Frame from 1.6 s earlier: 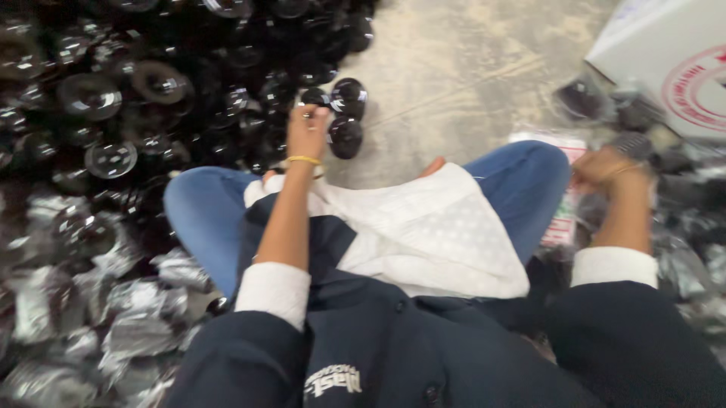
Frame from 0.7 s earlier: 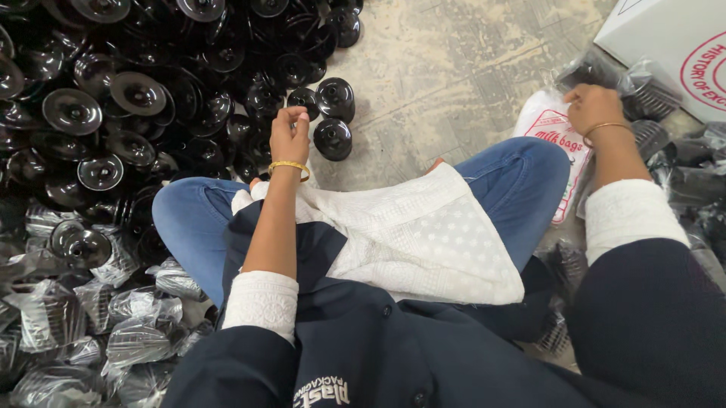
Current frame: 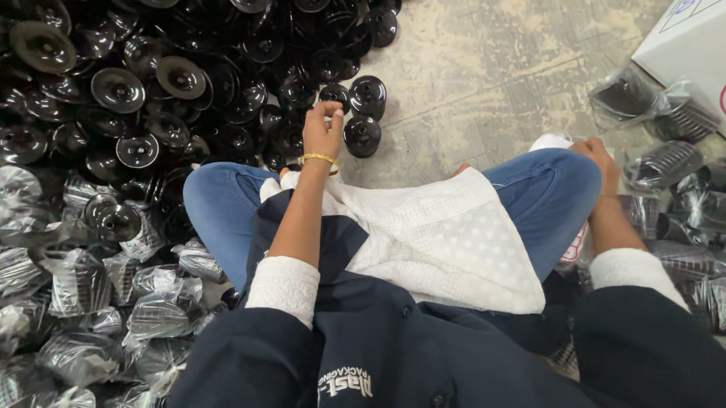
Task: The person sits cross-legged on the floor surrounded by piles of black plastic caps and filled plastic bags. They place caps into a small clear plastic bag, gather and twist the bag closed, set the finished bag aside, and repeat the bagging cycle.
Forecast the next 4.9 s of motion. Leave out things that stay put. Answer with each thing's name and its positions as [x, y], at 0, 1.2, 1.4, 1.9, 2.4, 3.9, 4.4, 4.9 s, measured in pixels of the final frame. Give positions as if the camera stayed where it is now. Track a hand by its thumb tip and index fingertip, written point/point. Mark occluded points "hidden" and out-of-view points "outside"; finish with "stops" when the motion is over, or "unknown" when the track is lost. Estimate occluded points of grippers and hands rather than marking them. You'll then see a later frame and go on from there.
clear plastic bag: hidden [394, 157] [381, 174] [373, 190] [362, 195] [368, 178] [372, 173] [372, 158]
left hand: [340, 111]/[338, 106] [369, 126]/[383, 141] [373, 138]/[380, 132] [379, 141]/[375, 130] [365, 127]/[367, 128] [361, 120]/[360, 135] [365, 137]/[363, 144] [354, 122]/[349, 121]
right hand: [566, 154]/[567, 150] [344, 208]/[338, 200] [349, 240]/[338, 230] [402, 135]/[395, 142] [388, 142]/[384, 142] [407, 135]/[399, 136] [418, 124]/[413, 126] [389, 114]/[387, 114]

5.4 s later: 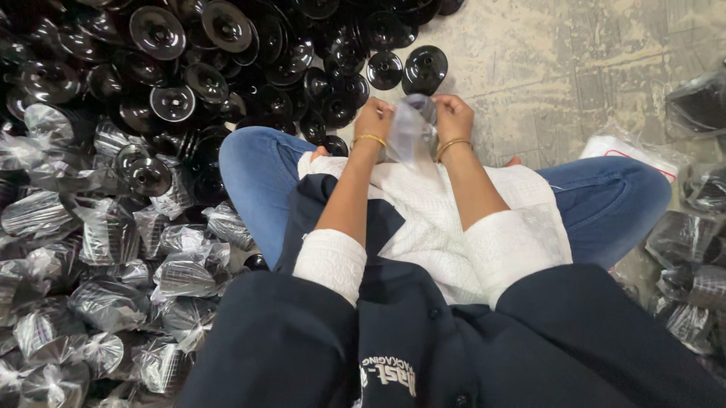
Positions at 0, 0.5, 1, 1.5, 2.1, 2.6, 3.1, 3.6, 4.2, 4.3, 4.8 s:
clear plastic bag: [413, 134] [392, 120] [398, 117] [420, 117] [442, 91] [443, 108] [417, 104] [420, 114] [411, 123] [417, 131] [412, 148]
stack of black plastic caps: [417, 111] [417, 111] [417, 111] [417, 111] [431, 102] [438, 138] [418, 140] [418, 141] [413, 147] [419, 156] [421, 169]
left hand: [395, 97]/[388, 100] [399, 118]/[391, 112] [396, 105]/[382, 100] [389, 105]/[388, 105] [397, 102]/[393, 104] [421, 51]/[424, 48] [411, 74]/[413, 73] [414, 92]/[405, 88] [398, 97]/[400, 89] [402, 95]/[406, 86] [409, 116]/[420, 115]
right hand: [434, 92]/[429, 91] [437, 107]/[436, 88] [439, 96]/[435, 94] [446, 104]/[438, 97] [438, 115]/[439, 107] [486, 87]/[484, 67] [453, 115]/[449, 113] [465, 101]/[464, 92] [425, 121]/[441, 121] [423, 130]/[441, 129] [442, 121]/[444, 122]

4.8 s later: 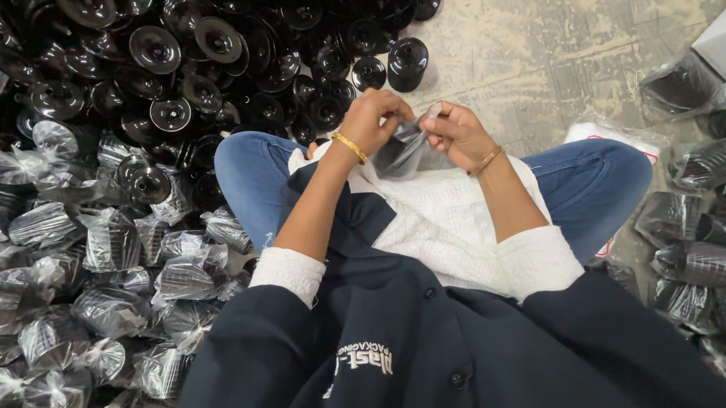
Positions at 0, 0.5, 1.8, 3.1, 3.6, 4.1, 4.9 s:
left hand: [396, 118]/[407, 116] [409, 125]/[410, 107] [406, 136]/[408, 121] [413, 130]/[424, 119] [397, 133]/[402, 129] [405, 144]/[408, 132] [414, 126]/[412, 123]
right hand: [429, 121]/[431, 122] [413, 133]/[414, 130] [412, 146]/[409, 137] [415, 143]/[407, 144] [417, 131]/[410, 138] [421, 131]/[415, 132] [420, 130]/[421, 125]

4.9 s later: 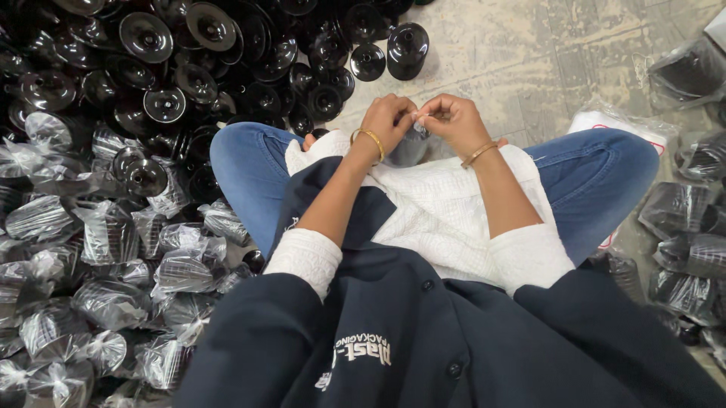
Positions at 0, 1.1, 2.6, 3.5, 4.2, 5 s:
clear plastic bag: [411, 144] [422, 146] [429, 155] [427, 155] [421, 143] [425, 142]
stack of black plastic caps: [410, 147] [423, 151] [429, 157] [426, 157] [420, 146] [426, 146]
left hand: [414, 116]/[413, 113] [406, 121]/[409, 116] [419, 136]/[419, 131] [423, 133]/[413, 132] [421, 121]/[420, 109] [416, 115]/[420, 114]
right hand: [421, 120]/[422, 114] [420, 120]/[425, 117] [433, 128]/[432, 123] [434, 125]/[428, 128] [433, 117]/[433, 110] [425, 120]/[426, 116]

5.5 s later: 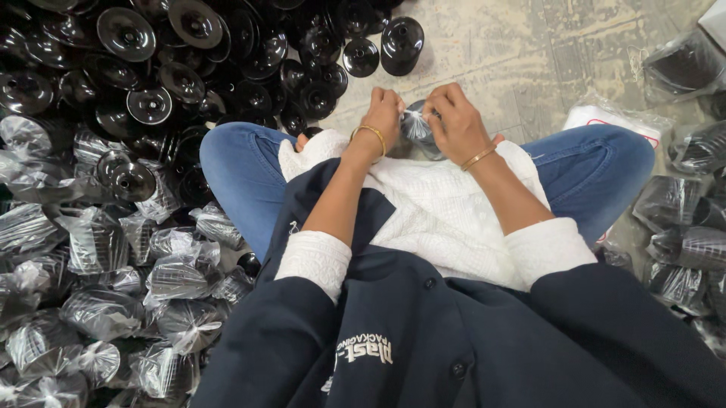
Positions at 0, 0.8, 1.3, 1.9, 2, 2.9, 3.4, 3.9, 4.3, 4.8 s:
stack of black plastic caps: [402, 45] [400, 74] stops
clear plastic bag: hidden hidden hidden hidden hidden [606, 113] [609, 119] [599, 82] [569, 54] [492, 78]
left hand: [396, 109]/[398, 106] [400, 92]/[400, 55] [391, 97]/[386, 58] [391, 96]/[388, 58] [391, 97]/[389, 58] [350, 65]/[354, 39] [585, 113]/[600, 115] [572, 56]/[587, 54] [534, 27]/[551, 19] [425, 100]/[430, 80]
right hand: [430, 115]/[430, 109] outside [610, 130]/[603, 127] [609, 122]/[612, 120] [609, 121]/[615, 117] [637, 95]/[632, 92] [634, 95]/[612, 93] [582, 167]/[582, 164] [579, 167]/[582, 162] [561, 73]/[568, 61]

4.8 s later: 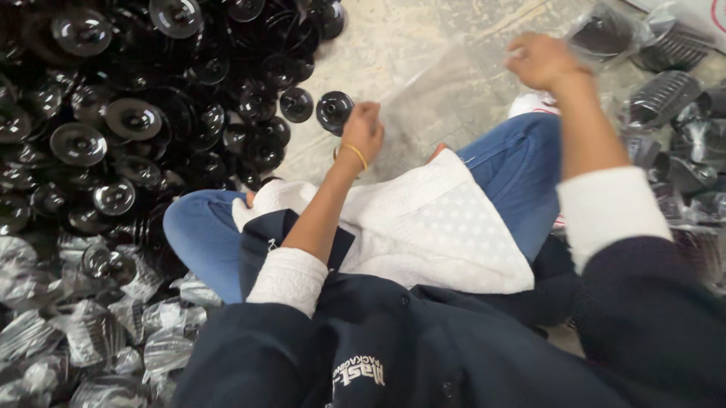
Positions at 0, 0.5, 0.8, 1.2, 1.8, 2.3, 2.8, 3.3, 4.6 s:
stack of black plastic caps: [336, 112] [336, 112] [348, 107] [350, 97] stops
clear plastic bag: [437, 85] [404, 127] [383, 141] [384, 146] [365, 145] [367, 143] [370, 140] [365, 144] [389, 121]
left hand: [380, 121]/[380, 101] [367, 160]/[364, 149] [348, 112]/[333, 106] [366, 130]/[359, 101] [349, 101]/[352, 88] [342, 98]/[351, 93] [348, 104]/[357, 119] [327, 105]/[335, 114] [355, 94]/[352, 100]
right hand: [499, 64]/[504, 51] [437, 76]/[438, 73] [404, 109]/[402, 104] [377, 116]/[372, 103] [373, 111]/[370, 112] [374, 113]/[372, 113] [377, 95]/[371, 102] [406, 91]/[397, 112] [417, 54]/[411, 52]

